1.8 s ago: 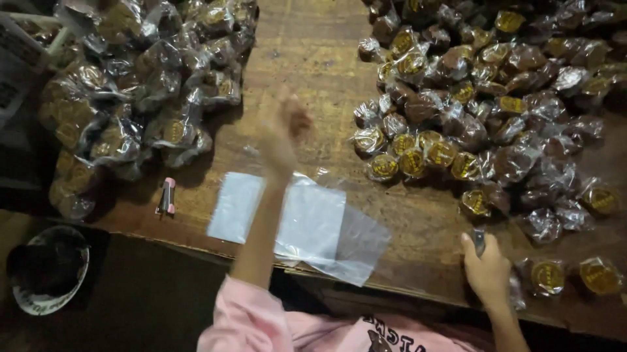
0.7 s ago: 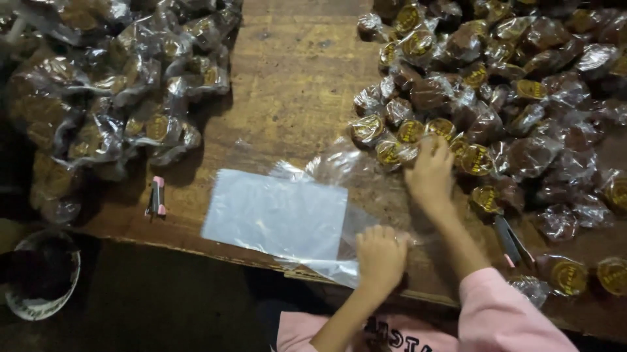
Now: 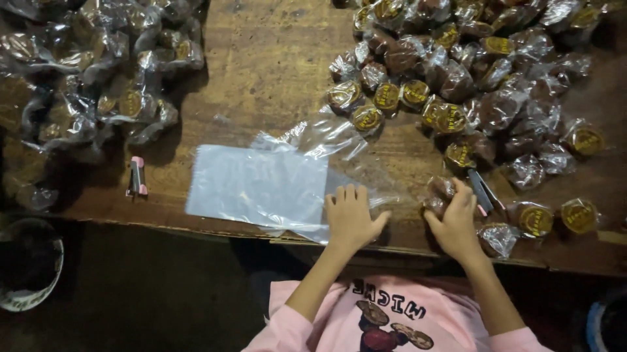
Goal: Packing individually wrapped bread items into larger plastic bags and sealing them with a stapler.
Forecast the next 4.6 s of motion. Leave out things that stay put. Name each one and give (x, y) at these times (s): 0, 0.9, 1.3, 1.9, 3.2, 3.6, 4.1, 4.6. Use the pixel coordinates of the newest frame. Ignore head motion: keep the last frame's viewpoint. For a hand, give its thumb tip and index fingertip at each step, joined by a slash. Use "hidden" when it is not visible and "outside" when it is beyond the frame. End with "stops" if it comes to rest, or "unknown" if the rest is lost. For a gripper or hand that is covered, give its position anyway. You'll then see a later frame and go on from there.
clear plastic bag: (348, 166) (364, 186) (361, 201) (351, 186) (352, 192) (362, 184) (367, 171) (360, 179)
wrapped round bread: (439, 195) (379, 200) (367, 209) (355, 200) (340, 197) (341, 192) (343, 186) (345, 180)
wrapped round bread: (460, 155) (460, 155) (463, 150) (441, 126) (359, 191) (358, 181) (362, 158) (362, 158)
wrapped round bread: hidden hidden hidden hidden (398, 147) (400, 164) (430, 166) (424, 194)
left hand: (385, 216)/(364, 199) (393, 224)/(393, 215) (395, 225)/(376, 204) (370, 217)/(366, 196) (355, 209)/(360, 203) (363, 223)/(365, 194) (366, 195)/(370, 167) (362, 217)/(337, 195)
right hand: (426, 214)/(453, 179) (388, 211)/(381, 189) (458, 144)/(484, 148) (453, 125)/(470, 105) (399, 223)/(393, 217) (392, 168)/(397, 137) (420, 164)/(452, 146) (412, 207)/(428, 181)

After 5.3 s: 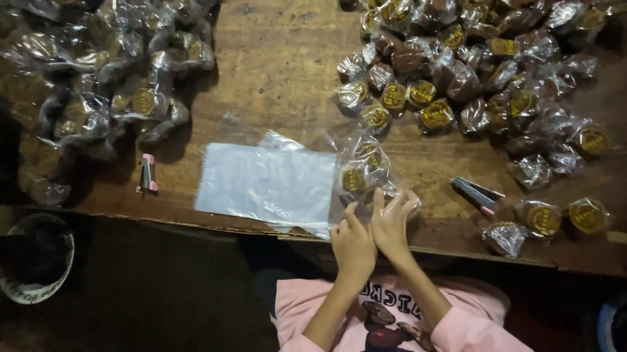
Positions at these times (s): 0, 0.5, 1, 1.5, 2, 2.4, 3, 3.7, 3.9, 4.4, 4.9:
clear plastic bag: (367, 178) (367, 181) (374, 200) (390, 205) (388, 197) (390, 195) (375, 180) (367, 182) (363, 176) (360, 176) (366, 176)
wrapped round bread: (354, 179) (354, 179) (354, 179) (346, 179) (339, 178) (342, 177) (327, 153) stops
wrapped round bread: (369, 155) (369, 155) (346, 151) hidden hidden hidden (349, 136) stops
wrapped round bread: (397, 200) (383, 196) (354, 181) (373, 206) (376, 185) (366, 177) (353, 166) stops
wrapped round bread: hidden hidden hidden hidden hidden hidden (484, 184) (491, 148) (471, 161) (455, 181) (465, 220)
left hand: (369, 224)/(354, 203) (368, 227)/(357, 229) (386, 282)/(387, 287) (362, 167)/(357, 150) (385, 197)/(376, 165) (383, 208)/(380, 165) (389, 208)/(376, 188) (397, 211)/(372, 207) (401, 216)/(374, 209) (386, 224)/(376, 213) (396, 227)/(393, 223)
right hand: (378, 194)/(398, 185) (377, 222)/(366, 192) (372, 188)/(347, 162) (359, 233)/(380, 179) (374, 223)/(393, 178) (565, 88)/(592, 80) (466, 185)/(484, 167) (482, 150)/(496, 134) (469, 152)/(491, 132) (435, 197)/(453, 163) (452, 239)/(465, 212)

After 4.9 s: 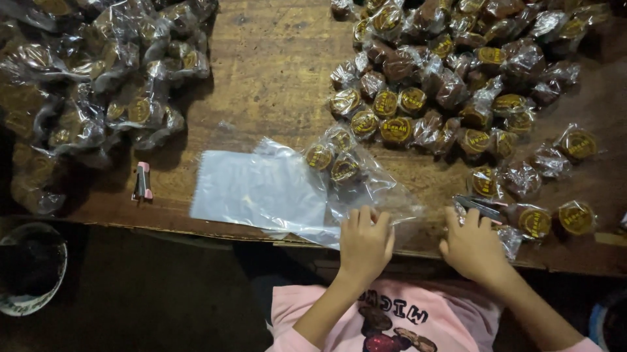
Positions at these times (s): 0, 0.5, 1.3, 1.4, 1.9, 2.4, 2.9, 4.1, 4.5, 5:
clear plastic bag: (358, 181) (355, 184) (357, 189) (355, 193) (361, 204) (358, 196) (369, 205) (372, 194) (377, 194) (374, 188)
wrapped round bread: (318, 156) (318, 156) (318, 156) (318, 156) (319, 163) (319, 170) (319, 177) (330, 182) stops
wrapped round bread: (340, 140) (340, 140) (340, 140) (340, 140) (335, 154) (337, 156) stops
wrapped round bread: (345, 168) (345, 168) (345, 168) (345, 168) (344, 181) hidden hidden (358, 181) stops
wrapped round bread: (456, 223) (390, 215) (353, 200) (349, 201) (352, 210) (354, 207) (355, 212) (367, 213) (376, 210) (371, 200)
wrapped round bread: (474, 143) (474, 143) (474, 143) (474, 143) (474, 143) (474, 143) (449, 130) (415, 208) (402, 191) (389, 180)
left hand: (388, 231)/(384, 227) (391, 227)/(392, 223) (380, 255)/(372, 258) (376, 256)/(370, 258) (348, 199)/(347, 174) (355, 205)/(354, 177) (356, 206)/(353, 175) (430, 228)/(438, 204) (443, 223)/(449, 197) (443, 232)/(454, 209)
right hand: (443, 242)/(455, 215) (395, 224)/(388, 208) (357, 215)/(355, 194) (356, 215)/(348, 200) (365, 220)/(362, 197) (382, 234)/(370, 240) (439, 137)/(450, 126) (420, 218)/(416, 207) (416, 205)/(413, 195) (414, 181)/(416, 172)

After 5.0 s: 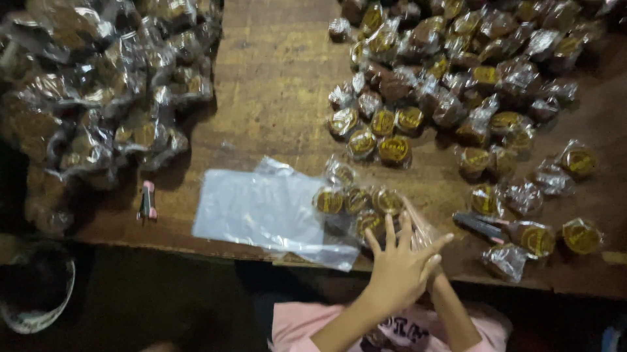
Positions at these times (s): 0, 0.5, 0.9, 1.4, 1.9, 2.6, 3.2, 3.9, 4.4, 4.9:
black and pink stapler: (482, 227) (482, 227) (482, 227) (482, 227) (482, 227) (482, 227) (482, 227) (477, 215) (473, 204) (419, 177)
clear plastic bag: (372, 210) (375, 214) (380, 213) (370, 219) (393, 234) (413, 252) (407, 249) (388, 229) (400, 236) (405, 250)
left hand: (441, 258)/(451, 234) (382, 226)/(391, 203) (385, 225)/(394, 203) (387, 227)/(408, 167) (385, 201)/(391, 205) (411, 252)/(405, 237) (406, 238)/(401, 227) (387, 204)/(378, 186) (387, 193)/(389, 205) (401, 199)/(392, 191)
right hand: (413, 202)/(415, 193) (404, 216)/(411, 208) (387, 221)/(392, 208) (396, 234)/(390, 211) (394, 243)/(428, 197) (408, 255)/(411, 242) (418, 218)/(419, 241) (438, 205)/(450, 201) (484, 189)/(462, 184) (403, 167)/(409, 182)

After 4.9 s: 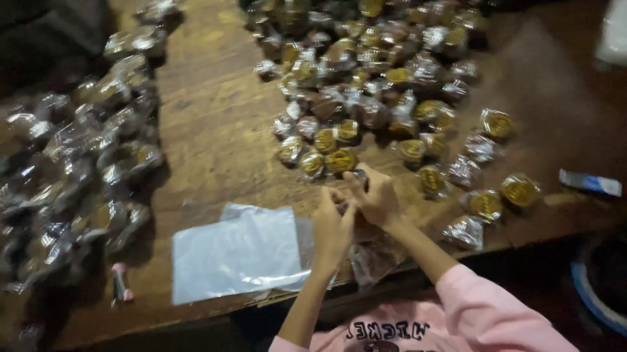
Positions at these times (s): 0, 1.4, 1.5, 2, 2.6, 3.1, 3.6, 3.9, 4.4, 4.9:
black and pink stapler: (361, 179) (452, 226) stops
clear plastic bag: (306, 249) (320, 235) (320, 237) (315, 240) (288, 194) (309, 218) (316, 213) (325, 210) (335, 210) (330, 215)
wrapped round bread: hidden hidden hidden hidden (380, 189) (363, 189) (365, 175) (375, 242) (367, 230) (350, 225)
left hand: (353, 203)/(343, 199) (343, 253)/(327, 252) (343, 254)/(323, 248) (308, 246)/(309, 222) (317, 219)/(315, 214) (353, 244)/(335, 230) (346, 229)/(329, 235) (346, 248)/(342, 234) (357, 242)/(359, 234) (381, 234)/(358, 214)
right hand: (345, 175)/(358, 186) (296, 163)/(307, 147) (256, 158)/(262, 123) (346, 191)/(346, 175) (407, 199)/(411, 187) (346, 205)/(364, 181) (361, 186)/(366, 153) (391, 251)/(368, 225) (359, 227)/(364, 214) (399, 206)/(419, 192)

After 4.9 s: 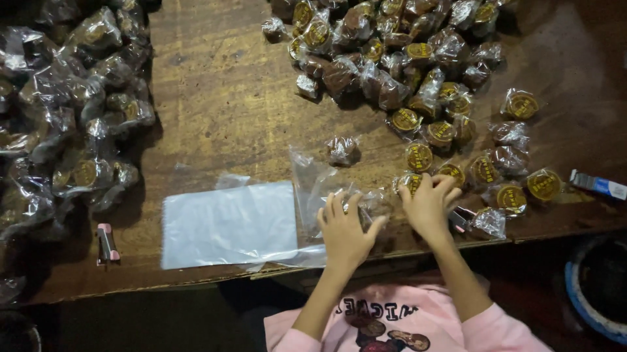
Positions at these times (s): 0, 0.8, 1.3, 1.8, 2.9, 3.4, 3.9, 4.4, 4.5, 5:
clear plastic bag: (333, 196) (316, 185) (321, 191) (330, 184) (338, 187) (343, 187) (338, 190) (329, 184) (328, 183) (334, 186)
wrapped round bread: (351, 207) (319, 194) hidden hidden hidden (321, 202) (316, 198) stops
wrapped round bread: (411, 185) (380, 170) (360, 195) (339, 191) (346, 188) (349, 184) (347, 181) (341, 171) stops
wrapped round bread: (418, 156) (418, 156) (418, 156) (418, 156) (415, 153) (422, 148) (407, 180) (389, 216) (365, 235) (356, 206)
left hand: (382, 219)/(360, 196) (338, 216)/(330, 183) (361, 206)/(359, 184) (344, 208)/(345, 196) (364, 202)/(344, 174) (368, 229)/(359, 196) (354, 216)/(353, 184) (342, 222)/(325, 202) (333, 217)/(326, 203) (352, 229)/(327, 223)
right hand: (401, 191)/(423, 179) (369, 186)/(379, 150) (360, 201)/(365, 186) (380, 213)/(376, 209) (404, 157)/(423, 145) (413, 161)/(420, 141) (441, 123)/(476, 85) (390, 222)/(384, 199) (368, 233)/(352, 220) (356, 205)/(371, 185)

